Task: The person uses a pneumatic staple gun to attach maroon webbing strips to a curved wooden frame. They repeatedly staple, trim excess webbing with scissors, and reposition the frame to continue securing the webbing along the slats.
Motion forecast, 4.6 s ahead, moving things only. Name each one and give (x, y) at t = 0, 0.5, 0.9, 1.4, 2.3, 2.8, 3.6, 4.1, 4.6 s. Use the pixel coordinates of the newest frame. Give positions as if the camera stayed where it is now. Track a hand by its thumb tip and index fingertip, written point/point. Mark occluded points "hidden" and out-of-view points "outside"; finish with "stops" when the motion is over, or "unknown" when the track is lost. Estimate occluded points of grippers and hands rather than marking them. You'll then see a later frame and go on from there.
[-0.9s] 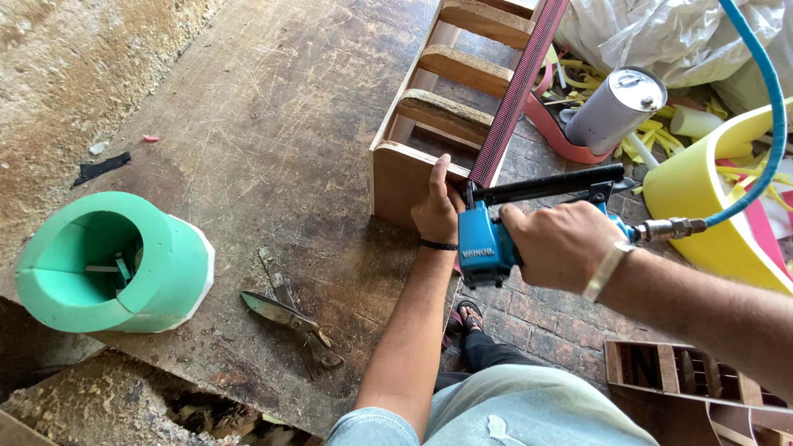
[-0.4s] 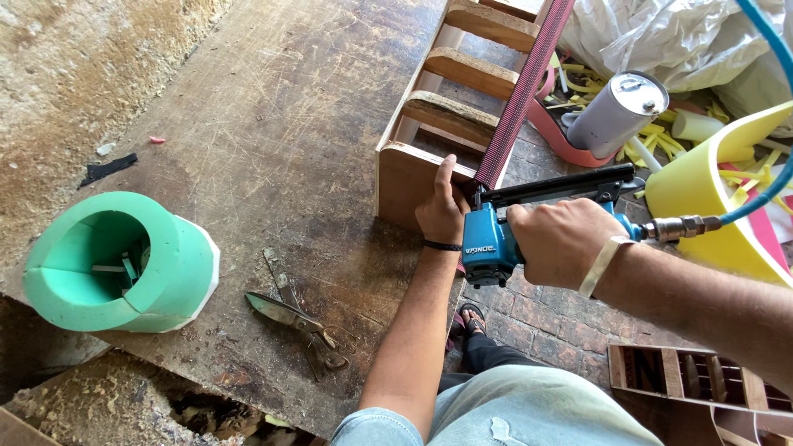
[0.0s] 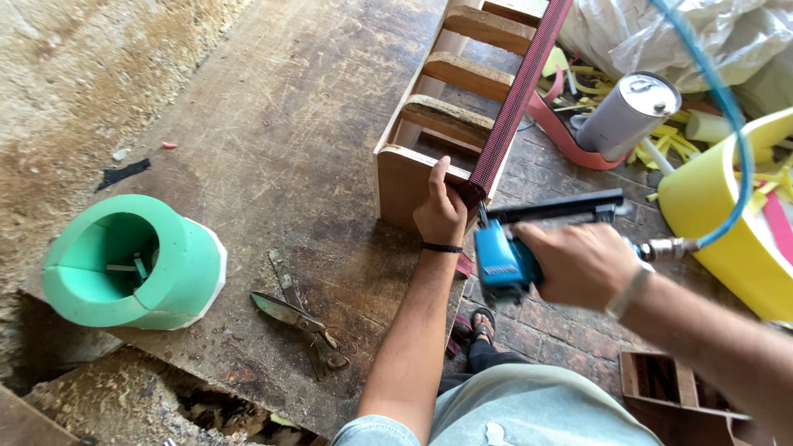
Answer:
blue pneumatic staple gun: (527, 245) (592, 208) (675, 62) outside outside outside outside outside outside
left hand: (448, 182)/(442, 158) (417, 192)/(417, 164) (413, 124)/(414, 107) (523, 17)/outside outside outside outside outside outside
right hand: (547, 272)/(521, 230) (585, 214)/(590, 169) (643, 80)/(664, 36) outside outside outside outside outside outside

